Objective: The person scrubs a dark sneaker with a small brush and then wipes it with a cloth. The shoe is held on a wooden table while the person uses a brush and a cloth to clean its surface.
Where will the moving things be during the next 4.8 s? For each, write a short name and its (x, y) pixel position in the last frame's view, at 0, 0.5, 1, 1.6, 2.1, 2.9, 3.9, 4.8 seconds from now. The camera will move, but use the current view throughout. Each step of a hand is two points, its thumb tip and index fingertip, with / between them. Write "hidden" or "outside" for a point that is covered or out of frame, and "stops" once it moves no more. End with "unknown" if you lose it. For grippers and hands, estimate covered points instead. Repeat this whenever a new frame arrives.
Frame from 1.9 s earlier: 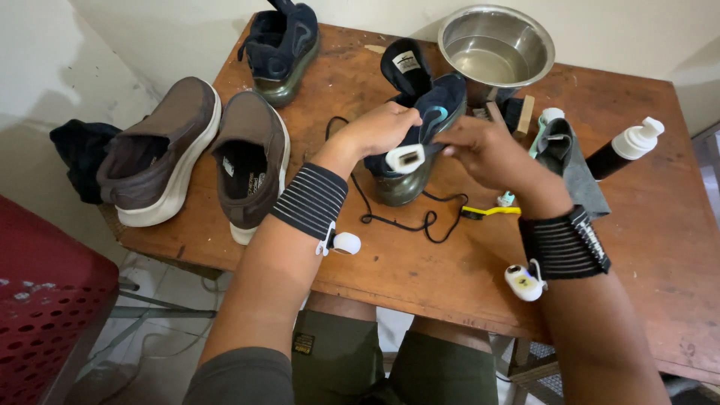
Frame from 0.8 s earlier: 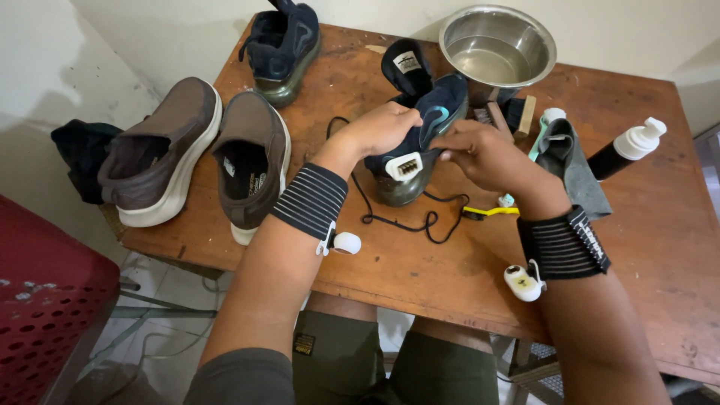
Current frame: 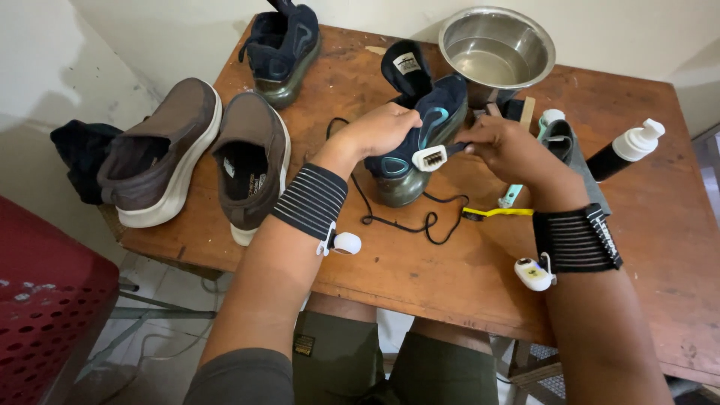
small white-headed brush with black handle: (446, 152) (420, 157) (419, 154) (493, 175) (480, 189) stops
grey cleaning cloth: (573, 166) (573, 166) (573, 166) (573, 166) (563, 179) (556, 167) (490, 130) (483, 128)
left hand: (421, 117)/(424, 129) (420, 114)/(422, 123) (419, 114)/(420, 123) (415, 112)/(423, 125) (416, 112)/(424, 129) (416, 114)/(408, 142) (420, 122)/(421, 131) (419, 121)/(422, 131)
right hand: (459, 148)/(445, 136) (439, 157)/(426, 143) (438, 156)/(427, 146) (515, 172)/(507, 177) (557, 165)/(564, 186) (571, 126)/(566, 131) (456, 134)/(443, 100) (449, 131)/(430, 100)

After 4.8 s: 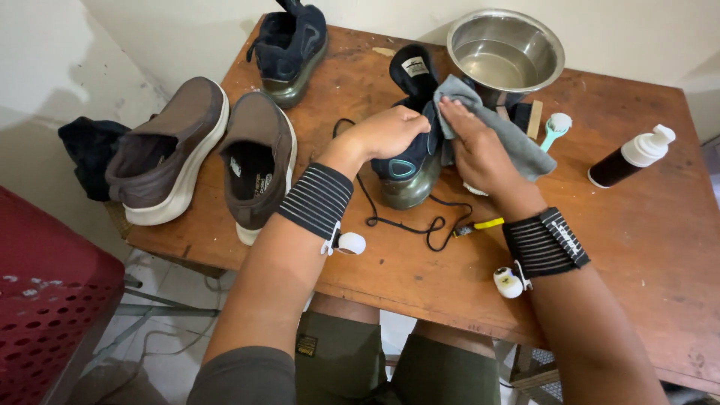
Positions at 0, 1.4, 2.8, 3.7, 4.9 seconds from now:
grey cleaning cloth: (494, 130) (460, 141) (451, 165) (446, 162) (452, 141)
left hand: (426, 122)/(429, 132) (425, 106)/(422, 119) (423, 110)/(426, 124) (428, 105)/(423, 119) (441, 147)/(419, 149)
right hand: (456, 132)/(438, 101) (444, 170)/(415, 143) (457, 177)/(428, 176) (440, 192)/(397, 187) (452, 146)/(450, 114)

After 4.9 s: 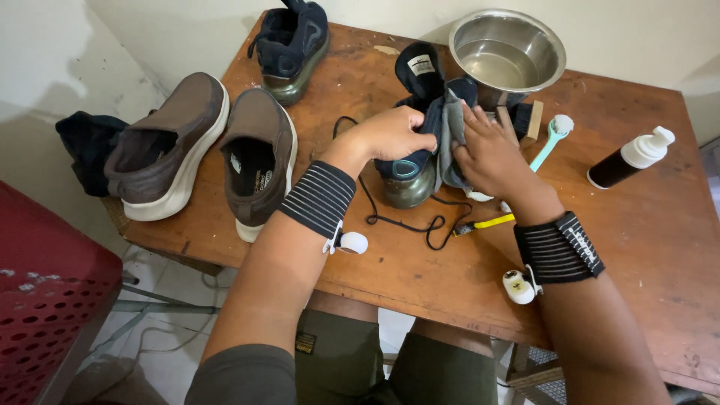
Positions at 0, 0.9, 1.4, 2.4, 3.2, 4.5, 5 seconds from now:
dark navy sneaker with teal logo: (424, 134) (435, 140) (443, 142) (447, 148) (443, 145) (437, 142) (439, 140)
grey cleaning cloth: (454, 141) (469, 148) (476, 159) (493, 158) (493, 157) (487, 161) (499, 157)
left hand: (442, 146)/(420, 148) (428, 162)/(420, 153) (429, 165)/(422, 157) (444, 176)/(449, 156) (445, 138)/(426, 137) (439, 126)/(417, 130) (440, 130)/(420, 131)
right hand: (453, 145)/(451, 114) (487, 141)/(458, 120) (484, 132)/(465, 121) (516, 137)/(511, 137) (497, 135)/(494, 119) (499, 149)/(482, 140) (513, 138)/(500, 133)

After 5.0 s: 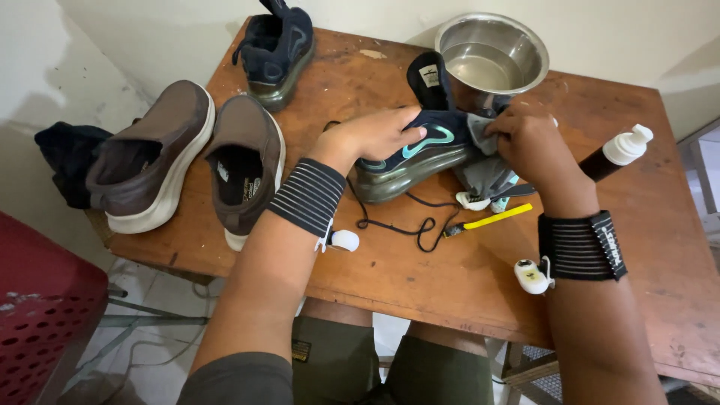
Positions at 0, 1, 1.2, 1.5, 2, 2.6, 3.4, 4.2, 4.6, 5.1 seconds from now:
grey cleaning cloth: (486, 159) (473, 156) (472, 156) (486, 153) (488, 152) (463, 174) (463, 163) (438, 166) (442, 165) (444, 163)
left hand: (427, 134)/(407, 135) (429, 132)/(411, 137) (431, 134)/(409, 137) (430, 136)/(411, 138) (427, 136)/(405, 138) (428, 135)/(407, 136) (431, 135)/(409, 138) (418, 120)/(420, 121) (425, 121)/(422, 134) (422, 120)/(421, 136)
right hand: (499, 140)/(486, 135) (477, 140)/(466, 132) (480, 139)/(464, 132) (496, 129)/(487, 120) (499, 133)/(488, 122) (469, 160)/(455, 157) (462, 142)/(448, 133) (434, 160)/(420, 150) (436, 154)/(428, 147) (446, 151)/(438, 142)

